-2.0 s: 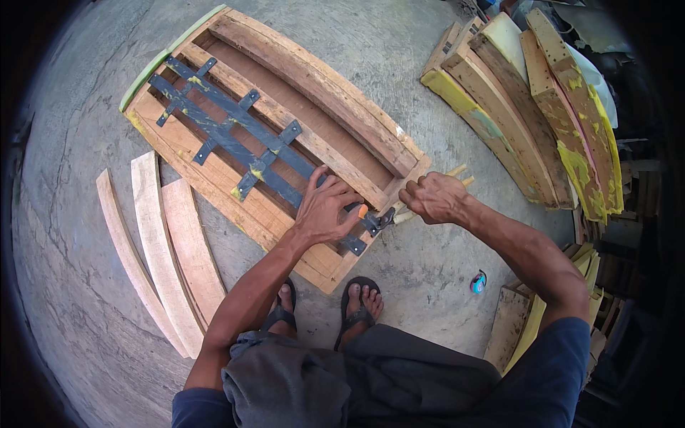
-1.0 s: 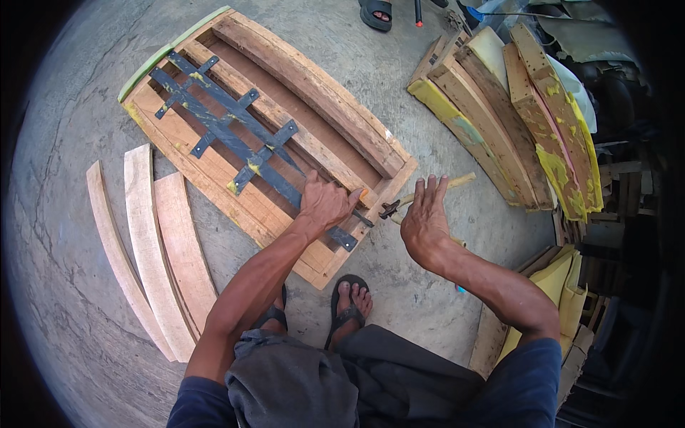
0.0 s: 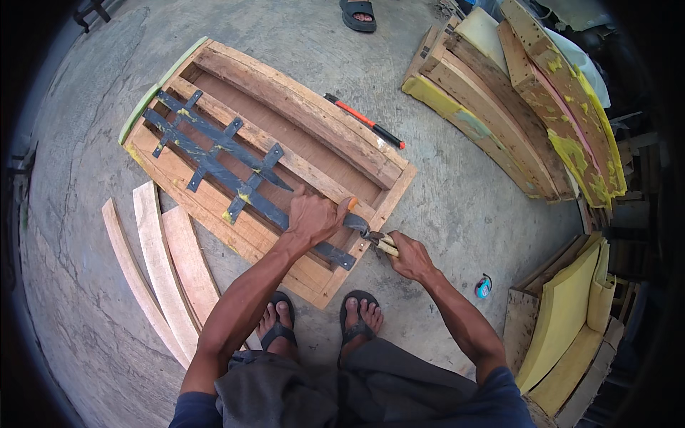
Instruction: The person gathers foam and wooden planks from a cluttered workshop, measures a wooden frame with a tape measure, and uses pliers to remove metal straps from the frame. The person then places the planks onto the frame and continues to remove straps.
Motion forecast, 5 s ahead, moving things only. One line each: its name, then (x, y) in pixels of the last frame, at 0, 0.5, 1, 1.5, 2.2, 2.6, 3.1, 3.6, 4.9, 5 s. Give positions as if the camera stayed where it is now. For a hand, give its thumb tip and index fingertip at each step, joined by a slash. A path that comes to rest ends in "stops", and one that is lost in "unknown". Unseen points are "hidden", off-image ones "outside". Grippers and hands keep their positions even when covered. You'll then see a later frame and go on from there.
pincer pliers with yellowish handles: (390, 247) (415, 269) (407, 250) (406, 272) (420, 279) (421, 263) (409, 259) (421, 262) (414, 267) (409, 274)
left hand: (350, 198)/(320, 214) (336, 235)/(322, 242) (343, 247)/(330, 249) (341, 249)/(328, 251) (336, 243)/(325, 246) (340, 244)/(328, 246) (342, 250)/(329, 249) (340, 253)/(328, 252) stops
right hand: (397, 253)/(389, 239) (409, 276)/(400, 262) (397, 258)/(405, 256) (378, 269)/(398, 278) (407, 276)/(413, 262) (402, 267)/(405, 266) (383, 259)/(395, 267) (404, 265)/(406, 263) (392, 272)/(399, 277) (385, 273)/(392, 281)

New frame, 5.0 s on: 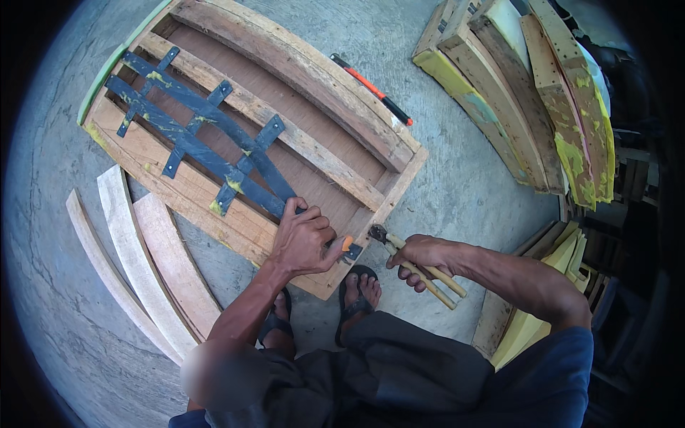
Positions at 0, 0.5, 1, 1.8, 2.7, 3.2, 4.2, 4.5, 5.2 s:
pincer pliers with yellowish handles: (414, 263) (400, 265) (415, 234) (392, 246) (401, 253) (366, 255) (396, 274) (392, 276) (410, 256)
long black strap: (236, 131) (234, 131) (241, 129) (234, 131) (235, 125) (224, 129) (240, 104) (239, 110) (219, 130)
long black strap: (210, 158) (210, 158) (210, 158) (210, 158) (209, 157) (199, 150) (216, 142) (212, 144) (197, 156)
left hand: (338, 242)/(329, 239) (337, 234)/(327, 232) (345, 239)/(334, 243) (344, 240)/(338, 237) (346, 234)/(334, 234) (340, 237)/(338, 229) (317, 213)/(307, 222) (314, 215)/(305, 223) (301, 217)/(296, 223)
right hand: (390, 262)/(395, 269) (392, 264)/(396, 253) (405, 245)/(398, 231) (394, 249)/(392, 239) (390, 259)/(395, 243) (364, 254)/(365, 246) (376, 274)/(383, 277) (367, 281)/(378, 284) (398, 257)/(398, 245)

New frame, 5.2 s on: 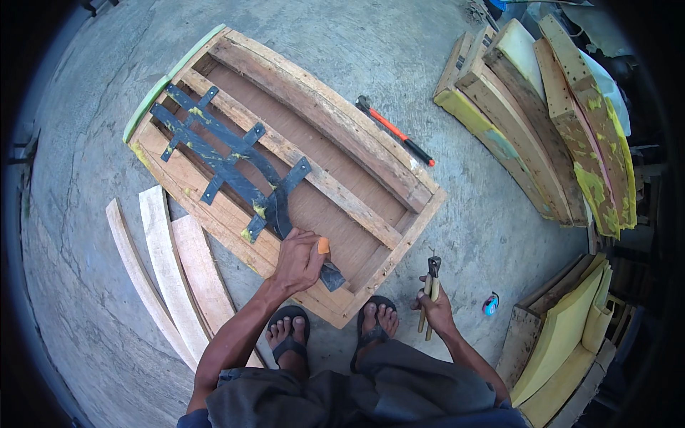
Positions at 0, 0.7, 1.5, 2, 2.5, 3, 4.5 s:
wooden frame with green foam edge: (280, 171) (289, 172) (251, 121) (312, 136) (330, 143) stops
pincer pliers with yellowish handles: (430, 294) (391, 303) (491, 195) (439, 261) (429, 283) (422, 250) (419, 263)
long black strap: (260, 163) (346, 115) stops
long black strap: (239, 184) (378, 149) stops
left hand: (328, 249)/(323, 254) (210, 167)/(209, 162) (158, 118)/(172, 152) (367, 128)/(363, 143) (384, 233)/(383, 215) (377, 242)/(376, 236) (376, 242)/(365, 230)
right hand: (419, 294)/(420, 283) (381, 295)/(377, 290) (486, 181)/(481, 170) (431, 265)/(427, 244) (427, 297)/(421, 262) (416, 270)/(400, 244) (421, 271)/(422, 260)

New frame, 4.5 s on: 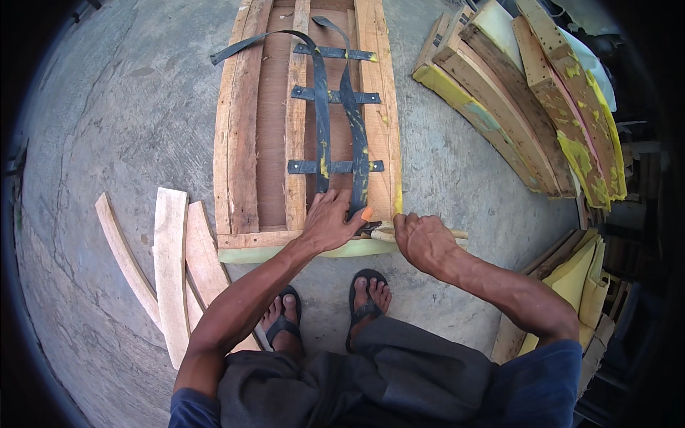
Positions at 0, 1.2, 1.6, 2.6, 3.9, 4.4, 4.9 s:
pincer pliers with yellowish handles: (405, 232) (370, 267) (394, 254) (427, 250) (440, 246) (384, 227) (370, 212)
long black strap: (356, 120) (373, 127) (382, 120) (382, 136) (392, 143) stops
left hand: (359, 213)/(347, 203) (355, 217)/(352, 216) (363, 226)/(349, 226) (337, 211)/(325, 208) (333, 211)/(325, 209) (332, 206)/(327, 206) (330, 204)/(331, 202)
right hand: (407, 240)/(407, 229) (368, 272)/(375, 274) (398, 256)/(397, 243) (417, 243)/(414, 235) (442, 276)/(433, 255) (405, 244)/(392, 228) (356, 227)/(350, 212)

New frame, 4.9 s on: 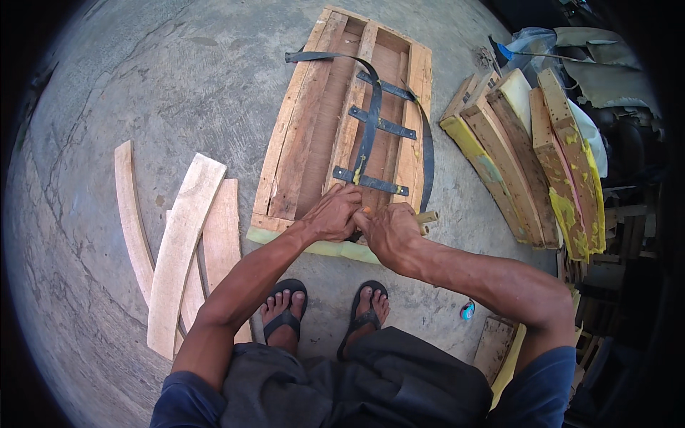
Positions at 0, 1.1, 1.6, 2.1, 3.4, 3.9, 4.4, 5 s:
pincer pliers with yellowish handles: (396, 225) (396, 238) (375, 257) (363, 264) (452, 229) (431, 202) (435, 233) (408, 244)
long black strap: (375, 109) (375, 110) (371, 113) (370, 114) (423, 181) (427, 174) (471, 220) (471, 220)
left hand: (361, 213)/(359, 211) (361, 214)/(350, 215) (356, 214)/(350, 218) (357, 219)/(360, 217) (348, 288)/(343, 275) (345, 285)/(341, 274) (350, 285)/(345, 275) (358, 288)/(355, 278)
right hand: (382, 235)/(379, 222) (409, 247)/(403, 235) (380, 269)/(388, 261) (360, 271)/(367, 270) (467, 251)/(464, 240) (430, 221)/(438, 212) (449, 253)/(443, 242) (414, 268)/(412, 244)

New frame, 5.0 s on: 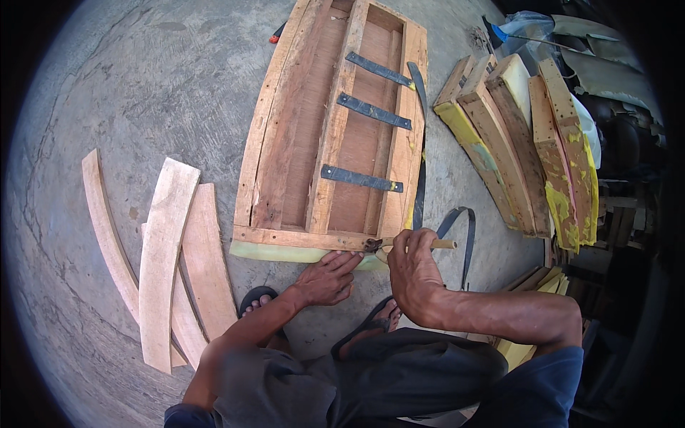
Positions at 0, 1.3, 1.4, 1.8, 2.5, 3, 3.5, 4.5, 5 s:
wooden frame with green foam edge: (332, 123) (335, 122) (329, 121) (332, 118) (336, 115) (332, 200) (333, 195) (323, 182) (336, 187)
pincer pliers with yellowish handles: (405, 248) (388, 257) (386, 250) (422, 229) (419, 226) (439, 298) (434, 306) (424, 298) (421, 309)
left hand: (350, 288)/(346, 277) (247, 161)/(227, 142) (249, 158)/(231, 143) (260, 145)/(244, 143) (266, 145)/(247, 149) (283, 280)/(267, 272) (277, 280)/(265, 275) (266, 272)/(244, 257) (286, 280)/(265, 262)
right hand: (411, 274)/(408, 248) (377, 269)/(373, 259) (375, 263)/(371, 252) (427, 251)/(428, 238) (429, 252)/(427, 230) (446, 314)/(446, 297) (434, 315)/(439, 300) (421, 306)/(425, 296) (434, 323)/(434, 312)

